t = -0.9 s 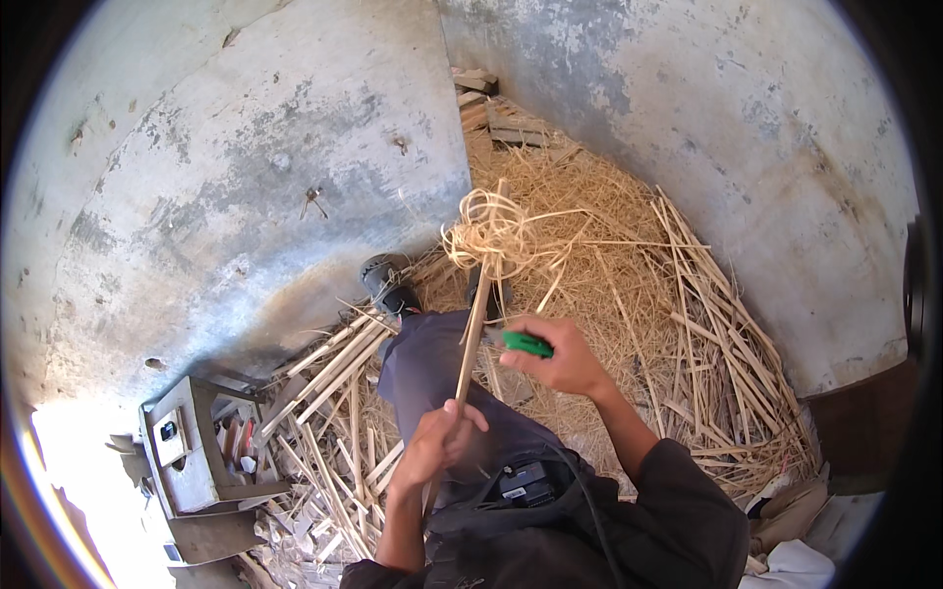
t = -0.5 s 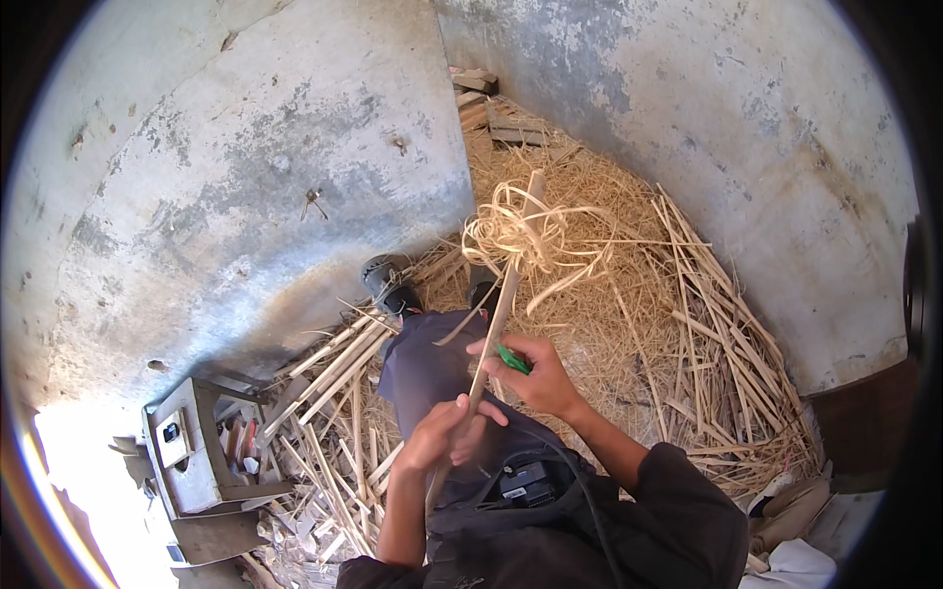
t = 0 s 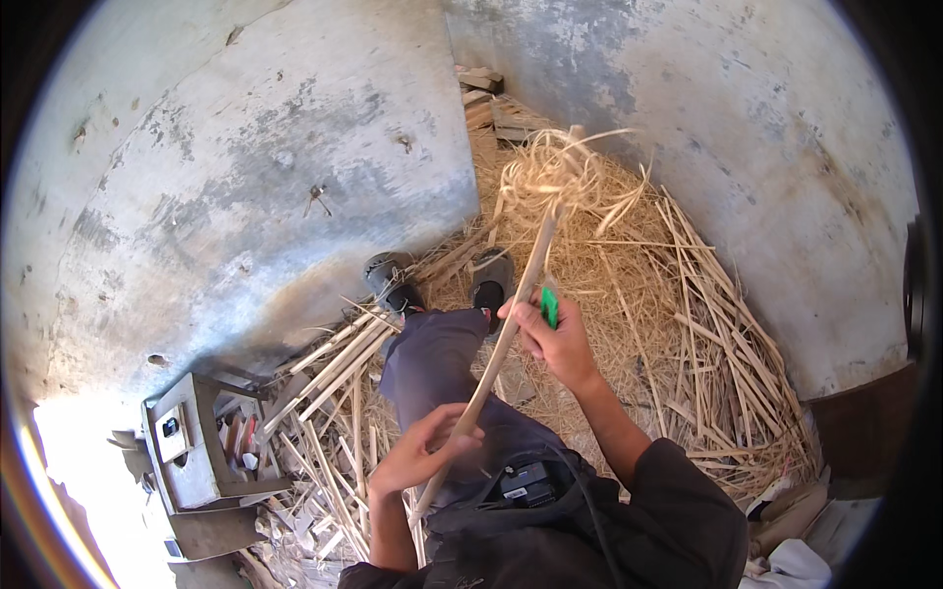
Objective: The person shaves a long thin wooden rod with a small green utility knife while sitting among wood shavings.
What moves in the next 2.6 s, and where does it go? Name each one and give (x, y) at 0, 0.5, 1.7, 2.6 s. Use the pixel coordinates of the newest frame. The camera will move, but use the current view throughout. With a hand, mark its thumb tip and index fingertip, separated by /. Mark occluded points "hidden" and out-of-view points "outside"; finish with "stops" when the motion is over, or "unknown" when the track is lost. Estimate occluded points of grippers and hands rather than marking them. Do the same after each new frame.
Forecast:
long wooden rod with curled shavings: (510, 327) (510, 283) (507, 278) (502, 281)
small green utility knife: (550, 306) (531, 312) (495, 373) (492, 373)
left hand: (469, 436)/(475, 409) (452, 420)/(472, 411) (460, 403)/(472, 417) (455, 402)/(465, 419)
right hand: (513, 310)/(498, 316) (535, 316)/(523, 296) (482, 388)/(492, 361) (480, 386)/(488, 360)

